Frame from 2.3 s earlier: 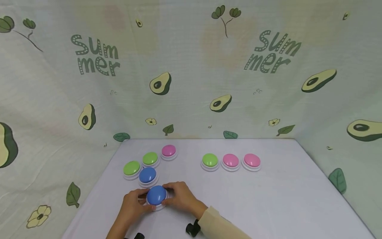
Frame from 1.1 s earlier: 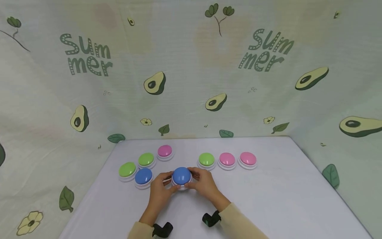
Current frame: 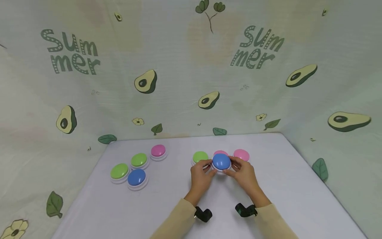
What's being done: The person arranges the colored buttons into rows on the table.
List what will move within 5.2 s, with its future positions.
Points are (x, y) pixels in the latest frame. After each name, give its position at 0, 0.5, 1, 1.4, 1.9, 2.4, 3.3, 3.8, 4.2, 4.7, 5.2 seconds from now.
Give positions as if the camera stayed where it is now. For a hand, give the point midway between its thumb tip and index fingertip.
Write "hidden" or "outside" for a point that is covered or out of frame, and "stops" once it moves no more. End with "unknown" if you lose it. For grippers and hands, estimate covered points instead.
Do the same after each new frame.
blue round button: (221, 162) (244, 159) (258, 159) (264, 158) (263, 157) stops
left hand: (216, 167) (239, 166) (256, 169) (265, 170) (267, 169) (267, 168) (266, 169) (267, 173) (257, 180) (223, 182) (171, 179)
right hand: (229, 166) (253, 164) (266, 163) (271, 161) (271, 159) (271, 158) (270, 159) (272, 160) (264, 158) (219, 169) (181, 181)

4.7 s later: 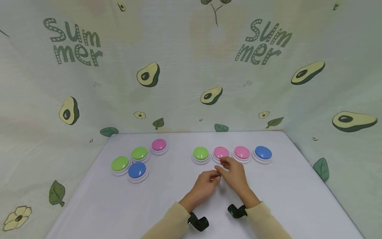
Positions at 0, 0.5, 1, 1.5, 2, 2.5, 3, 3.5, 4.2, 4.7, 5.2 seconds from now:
blue round button: (137, 171) (137, 171) (137, 171) (136, 171) (139, 171) (143, 172) (146, 172) (151, 172) (171, 172) (186, 174) (197, 176)
left hand: (224, 179) (171, 174) (131, 174) (130, 176) (133, 177) (137, 178) (139, 178) (145, 177) (167, 177) (182, 178) (193, 180)
right hand: (220, 165) (182, 176) (160, 178) (149, 174) (148, 173) (148, 174) (148, 174) (154, 174) (175, 174) (190, 176) (201, 178)

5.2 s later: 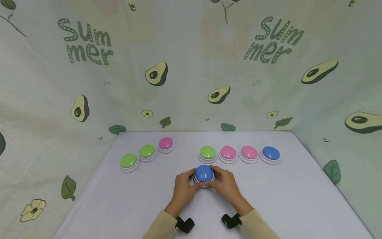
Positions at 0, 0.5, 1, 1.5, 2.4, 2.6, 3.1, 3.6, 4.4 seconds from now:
left hand: (200, 179) (206, 180) (206, 179) (205, 179) (189, 179) (177, 176) (145, 168) (128, 163) (127, 162)
right hand: (208, 177) (214, 178) (215, 178) (215, 178) (210, 172) (201, 171) (178, 172) (161, 175) (159, 171)

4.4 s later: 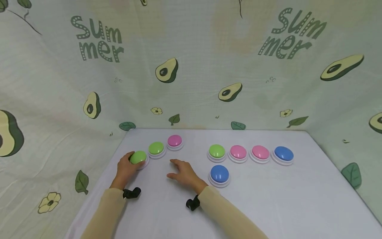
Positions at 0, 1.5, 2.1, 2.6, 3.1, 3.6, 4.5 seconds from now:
green round button: (138, 158) (163, 168) (164, 167) (167, 167) (173, 165) (187, 166) (220, 169)
left hand: (137, 159) (156, 172) (158, 171) (161, 172) (168, 169) (183, 170) (215, 173)
right hand: (168, 170) (169, 170) (169, 169) (171, 169) (178, 167) (192, 168) (226, 173)

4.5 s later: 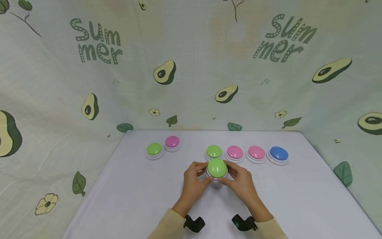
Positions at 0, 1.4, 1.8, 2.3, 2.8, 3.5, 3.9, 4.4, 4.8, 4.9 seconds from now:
green round button: (217, 169) (242, 174) stops
left hand: (212, 173) (244, 186) (244, 185) (243, 184) (242, 184) (201, 169) (168, 161) (149, 152) stops
right hand: (223, 172) (248, 178) (247, 178) unknown

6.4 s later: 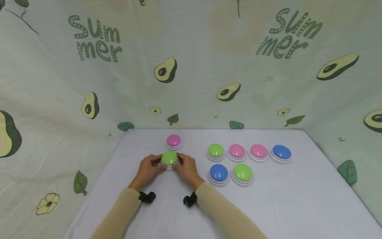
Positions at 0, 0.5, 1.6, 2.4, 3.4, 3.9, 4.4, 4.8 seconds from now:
green round button: (169, 159) (169, 159) (191, 157) (226, 162) (269, 168) (273, 170) stops
left hand: (164, 162) (164, 163) (186, 161) (221, 165) (265, 177) (274, 184) stops
right hand: (175, 161) (174, 161) (196, 160) (233, 165) (274, 172) stops

